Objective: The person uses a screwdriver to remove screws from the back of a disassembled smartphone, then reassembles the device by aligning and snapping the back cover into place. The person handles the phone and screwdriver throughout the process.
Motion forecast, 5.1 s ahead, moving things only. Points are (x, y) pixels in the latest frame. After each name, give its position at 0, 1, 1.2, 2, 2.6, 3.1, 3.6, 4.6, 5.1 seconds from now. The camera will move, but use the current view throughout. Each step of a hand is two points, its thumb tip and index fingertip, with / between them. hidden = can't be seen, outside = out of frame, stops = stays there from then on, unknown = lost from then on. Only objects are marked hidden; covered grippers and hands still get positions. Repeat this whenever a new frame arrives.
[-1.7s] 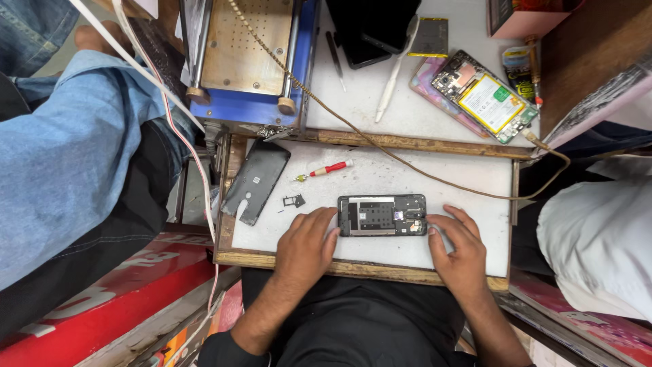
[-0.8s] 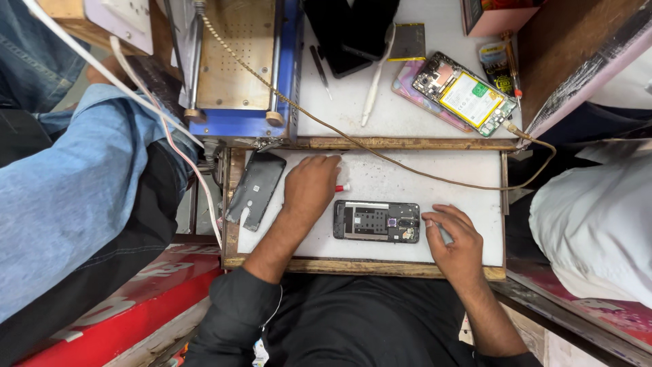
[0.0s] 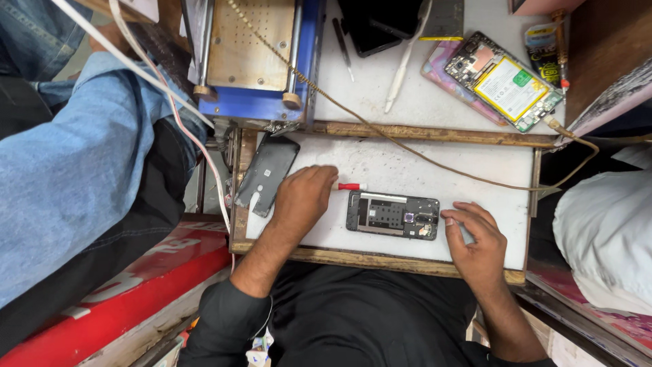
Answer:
red and cream precision screwdriver: (338, 187) (325, 186) (327, 186) (339, 188) (344, 166) stops
small black plastic cover piece: (311, 193) (311, 193) (311, 193) (311, 193) (311, 193) (313, 189) (368, 222) (420, 241) (424, 261)
left hand: (334, 178)/(335, 173) (366, 175)/(365, 170) (351, 167)/(351, 162) (333, 195)/(332, 180) (368, 236)/(373, 215) (311, 198)/(310, 182) (369, 224)/(372, 212) (414, 246)/(415, 232) (427, 255)/(429, 246)
right hand: (450, 219)/(447, 211) (449, 217)/(444, 210) (449, 218)/(445, 210) (425, 244)/(436, 207) (429, 241)/(432, 219) (446, 236)/(446, 221) (459, 231)/(455, 221) (444, 250)/(442, 244) (424, 268)/(424, 256)

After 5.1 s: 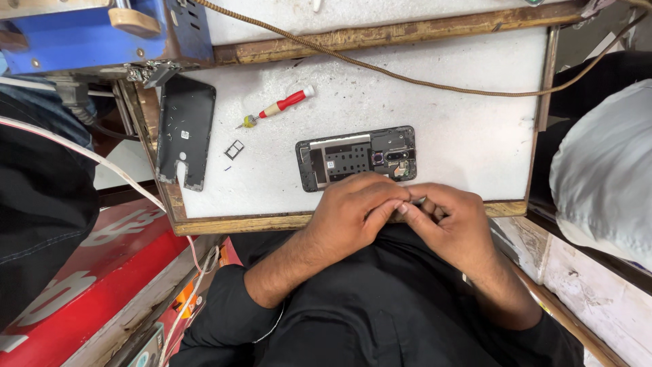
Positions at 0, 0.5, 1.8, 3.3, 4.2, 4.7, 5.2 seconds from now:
small black plastic cover piece: (403, 202) (399, 204) (401, 172) (406, 150) hidden hidden hidden
left hand: (401, 203)/(404, 191) (393, 206)/(392, 197) (399, 185)/(392, 170) (388, 181)/(408, 150) (390, 127)/(383, 126) (391, 133)/(385, 127) (393, 127)/(386, 125)
right hand: (403, 210)/(404, 195) (406, 210)/(405, 203) (409, 181)/(412, 165) (428, 159)/(419, 144) (407, 119)/(412, 120) (409, 128)/(404, 79) (413, 122)/(401, 76)

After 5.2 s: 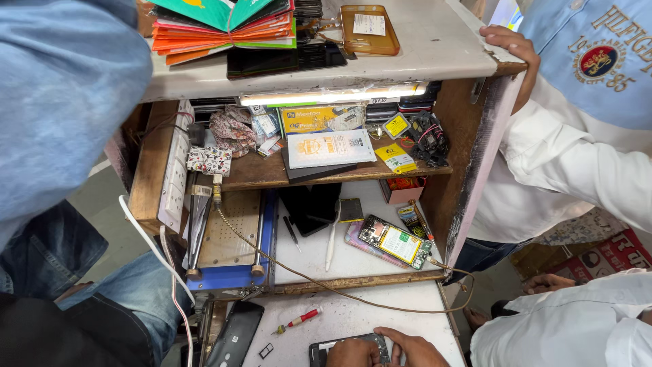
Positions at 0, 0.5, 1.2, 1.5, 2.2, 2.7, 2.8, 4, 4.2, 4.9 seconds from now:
small black plastic cover piece: hidden hidden hidden hidden hidden (394, 361) (395, 359) (389, 361) (389, 364) (381, 366)
left hand: (378, 365)/(373, 364) outside/(373, 365) (380, 359)/(372, 354) (378, 366)/(376, 355) outside outside/(389, 354) outside/(389, 354) (387, 365)/(385, 353) (385, 365)/(384, 356) outside
right hand: (394, 365)/(378, 329) outside/(378, 329) (393, 361)/(372, 329) (392, 365)/(373, 332) outside/(383, 341) (402, 366)/(386, 328) (404, 363)/(385, 328) (395, 365)/(383, 335) stops

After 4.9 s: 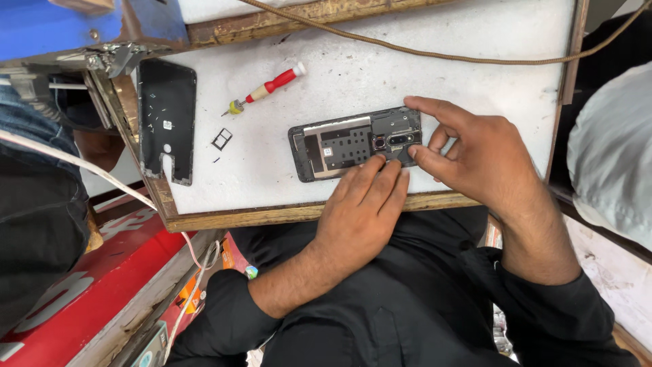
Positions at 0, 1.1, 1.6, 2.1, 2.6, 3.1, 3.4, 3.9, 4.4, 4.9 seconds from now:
red and cream precision screwdriver: (265, 90) (241, 133) (127, 131) (154, 153) (377, 129) (392, 128) (387, 129) (393, 138) (382, 154) (381, 128)
left hand: (395, 198)/(405, 172) (241, 152)/(219, 137) (144, 136)/(60, 138) (180, 152)/(92, 156) (401, 143)/(350, 96) (413, 135)/(376, 94) (411, 143)/(364, 100) (413, 152)/(369, 115) (400, 167)/(369, 136) (402, 143)/(357, 100)
right hand: (412, 155)/(409, 103) (449, 128)/(447, 120) (448, 127)/(445, 121) (438, 134)/(437, 120) (422, 149)/(425, 124) (420, 149)/(425, 129) (422, 156)/(421, 133) (419, 158)/(423, 149) (426, 150)/(420, 142) (419, 153)/(418, 139)

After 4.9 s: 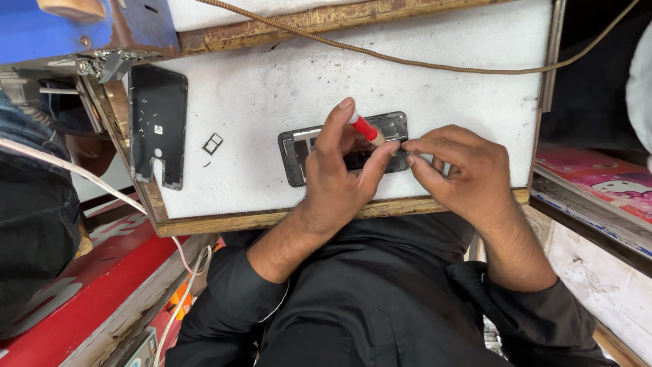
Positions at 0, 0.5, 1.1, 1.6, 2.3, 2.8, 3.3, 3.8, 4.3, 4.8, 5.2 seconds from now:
red and cream precision screwdriver: (372, 133) (380, 131) (412, 160) (416, 162) (420, 166) (415, 176) (421, 168) (235, 188) (89, 208) (88, 168) (119, 194)
left hand: (392, 148)/(347, 106) (400, 143)/(361, 105) (422, 176)/(445, 169) (421, 164)/(458, 152) (421, 175)/(461, 173) (404, 188)/(453, 192) (416, 177)/(460, 178) (245, 191)/(235, 163) (101, 203)/(70, 199) (105, 160)/(27, 158) (138, 186)/(57, 184)
right hand: (410, 157)/(409, 144) (408, 157)/(409, 140) (424, 142)/(418, 128) (434, 140)/(429, 122) (432, 139)/(429, 121) (435, 151)/(427, 126) (430, 152)/(429, 132) (430, 145)/(421, 131) (430, 140)/(423, 131) (435, 140)/(429, 133) (431, 143)/(426, 136)

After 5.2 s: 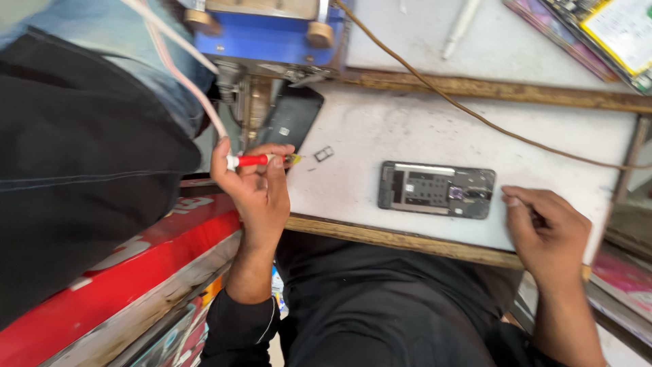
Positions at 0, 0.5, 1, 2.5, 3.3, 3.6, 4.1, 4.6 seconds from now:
red and cream precision screwdriver: (265, 160) (339, 191) (308, 188) (319, 195) (320, 195) (322, 191) (363, 169) (365, 169)
left hand: (278, 159)/(231, 138) (348, 195)/(313, 163) (318, 189)/(277, 161) (331, 194)/(295, 178) (332, 193)/(295, 179) (337, 190)/(296, 177) (375, 169)/(351, 150) (376, 169)/(353, 150)
right hand: (511, 196)/(509, 190) (420, 235)/(416, 224) (348, 205)/(347, 187) (350, 196)/(356, 191) (354, 195)/(361, 189) (357, 209)/(360, 171) (388, 227)/(386, 208) (388, 226)/(385, 208)

